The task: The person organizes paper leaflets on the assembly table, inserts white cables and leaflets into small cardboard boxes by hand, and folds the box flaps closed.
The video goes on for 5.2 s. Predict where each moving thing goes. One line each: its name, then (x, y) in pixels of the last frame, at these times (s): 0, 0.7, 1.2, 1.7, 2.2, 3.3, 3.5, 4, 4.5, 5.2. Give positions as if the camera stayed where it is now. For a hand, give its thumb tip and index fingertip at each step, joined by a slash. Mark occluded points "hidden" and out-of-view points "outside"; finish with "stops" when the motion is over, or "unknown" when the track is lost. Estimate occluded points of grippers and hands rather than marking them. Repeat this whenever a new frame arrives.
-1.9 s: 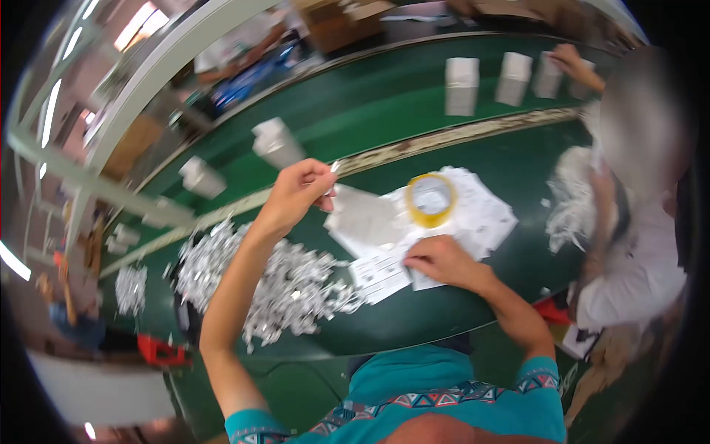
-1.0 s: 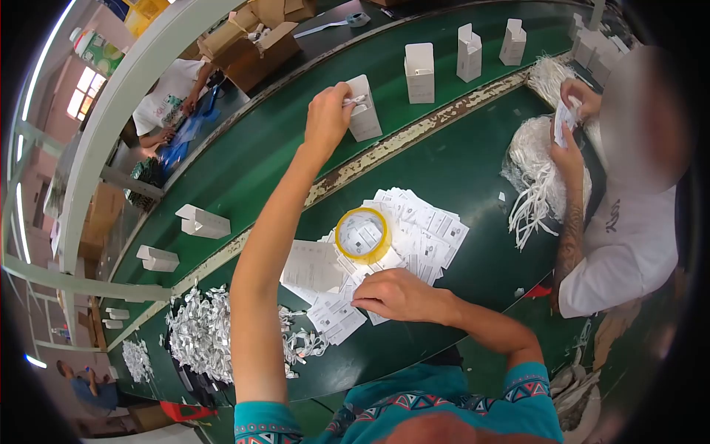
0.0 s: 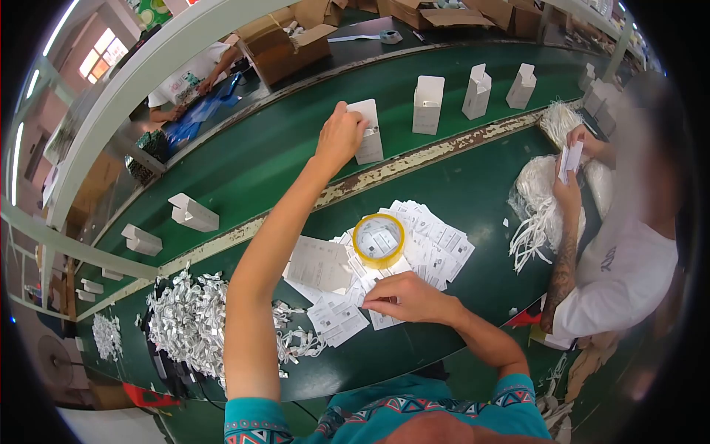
small white cardboard box: (367, 132) (323, 140) (304, 149) (292, 158) (277, 170) (242, 191) (235, 195) (219, 205) (207, 209) (200, 217)
coiled white cable: (353, 125) (321, 136) (303, 146) hidden hidden hidden hidden hidden hidden hidden
left hand: (363, 127)/(358, 126) (321, 148)/(307, 133) (296, 155)/(292, 143) (289, 155)/(285, 149) (274, 176)/(278, 158) (244, 184)/(248, 167) (240, 188)/(243, 170) (232, 198)/(229, 179) (237, 197)/(218, 180) (207, 197)/(211, 187)
right hand: (372, 307)/(371, 304) (334, 141)/(336, 121) (313, 148)/(305, 141) (302, 152)/(296, 139) (291, 166)/(285, 156) (261, 173)/(254, 164) (255, 177)/(248, 167) (244, 189)/(231, 179) (235, 195)/(221, 188) (255, 216)/(251, 209)

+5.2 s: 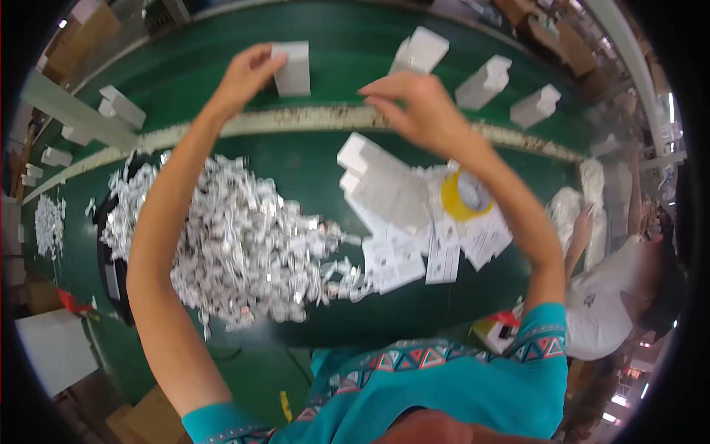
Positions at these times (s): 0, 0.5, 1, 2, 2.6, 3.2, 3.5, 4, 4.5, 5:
small white cardboard box: (292, 69) (172, 92) stops
small white cardboard box: (417, 55) (417, 55) (417, 55) (378, 84) (342, 61) (331, 61) (325, 62) (301, 64) (287, 77) (261, 73)
printed paper leaflet: hidden hidden hidden hidden (503, 213) (510, 214) (529, 187) (524, 144) (269, 51) hidden
printed paper leaflet: hidden hidden hidden hidden hidden hidden (525, 207) (516, 185) stops
left hand: (284, 55)/(282, 47) (317, 221)/(319, 208) (331, 121)/(335, 119) (347, 100)/(366, 61) (313, 79)/(302, 58) (300, 73)/(292, 61) (299, 77)/(290, 60) (288, 74)/(282, 54) (293, 79)/(284, 59) (240, 72)/(242, 56)
right hand: (377, 107)/(371, 95) (482, 256)/(480, 251) (506, 210)/(503, 205) (532, 350)/(513, 346) (496, 210)/(503, 206) (519, 214)/(517, 214) (531, 190)/(529, 190) (535, 145)/(535, 137) (289, 58)/(282, 49) (284, 83)/(281, 76)

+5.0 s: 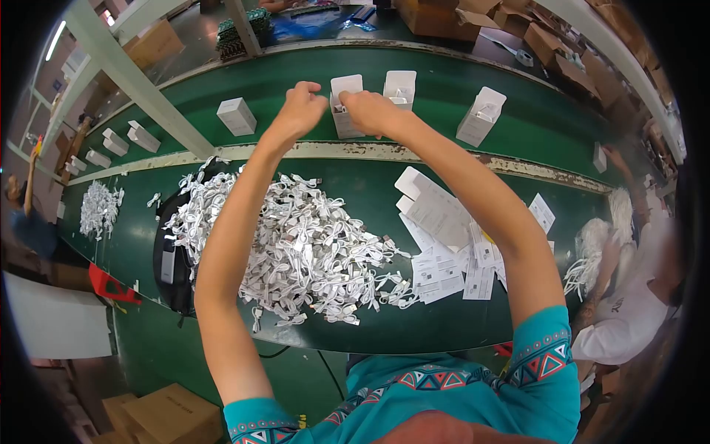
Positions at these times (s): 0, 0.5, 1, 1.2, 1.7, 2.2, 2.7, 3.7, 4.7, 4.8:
small white cardboard box: (347, 108) (346, 104) (341, 106) (329, 101) (294, 109) stops
small white cardboard box: (398, 92) (398, 92) (398, 92) (398, 92) (398, 92) (398, 92) (326, 103) (350, 111) stops
small white cardboard box: (480, 117) (480, 117) (480, 117) (480, 117) (480, 117) (480, 117) (480, 117) (379, 106) (473, 122) (542, 158)
coiled white cable: hidden hidden hidden hidden hidden (314, 129) (323, 97) hidden hidden hidden
left hand: (320, 105)/(320, 93) (334, 94)/(333, 87) (321, 106)/(325, 97) (316, 110)/(320, 96) (298, 187)/(308, 181) (311, 132)/(314, 130) (318, 97)/(324, 94) (385, 86)/(382, 81) (360, 94)/(353, 90) (366, 93)/(363, 86)
right hand: (355, 119)/(352, 113) (347, 123)/(343, 112) (348, 129)/(332, 112) (343, 129)/(327, 112) (331, 121)/(304, 103) (393, 88)/(379, 78) (362, 108)/(341, 93) (413, 119)/(402, 95) (541, 205)/(542, 199) (549, 203)/(553, 199)

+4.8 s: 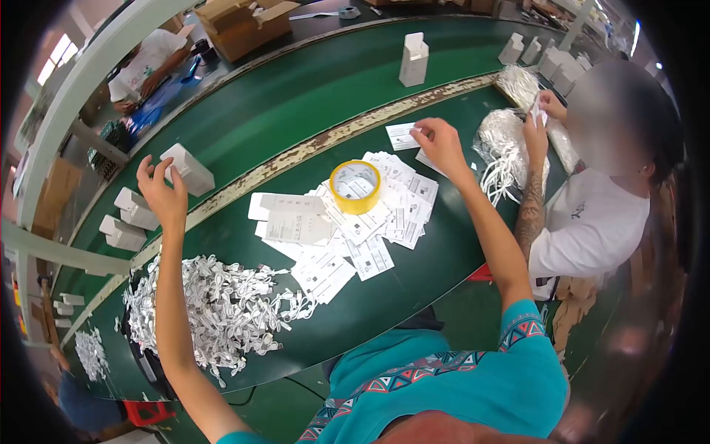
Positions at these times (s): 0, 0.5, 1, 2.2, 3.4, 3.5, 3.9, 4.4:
small white cardboard box: (414, 60) (414, 60) (414, 60) (414, 60) (359, 77) (350, 78) (319, 90) (304, 99)
coiled white cable: hidden (277, 270) (274, 269) (376, 63) (342, 76) (332, 76) (313, 88) hidden
left hand: (176, 167)/(172, 162) (248, 240)/(248, 236) (274, 276)/(273, 264) (366, 71)/(358, 66) (340, 87)/(343, 68) (327, 87)/(336, 62) (309, 101)/(296, 81) (297, 104)/(288, 88)
right hand: (408, 136)/(411, 129) (414, 141)/(421, 132) (413, 141)/(419, 132) (418, 136)/(420, 135) (420, 133)/(419, 128) (418, 124)/(418, 117) (326, 96)/(329, 80) (315, 102)/(310, 92)

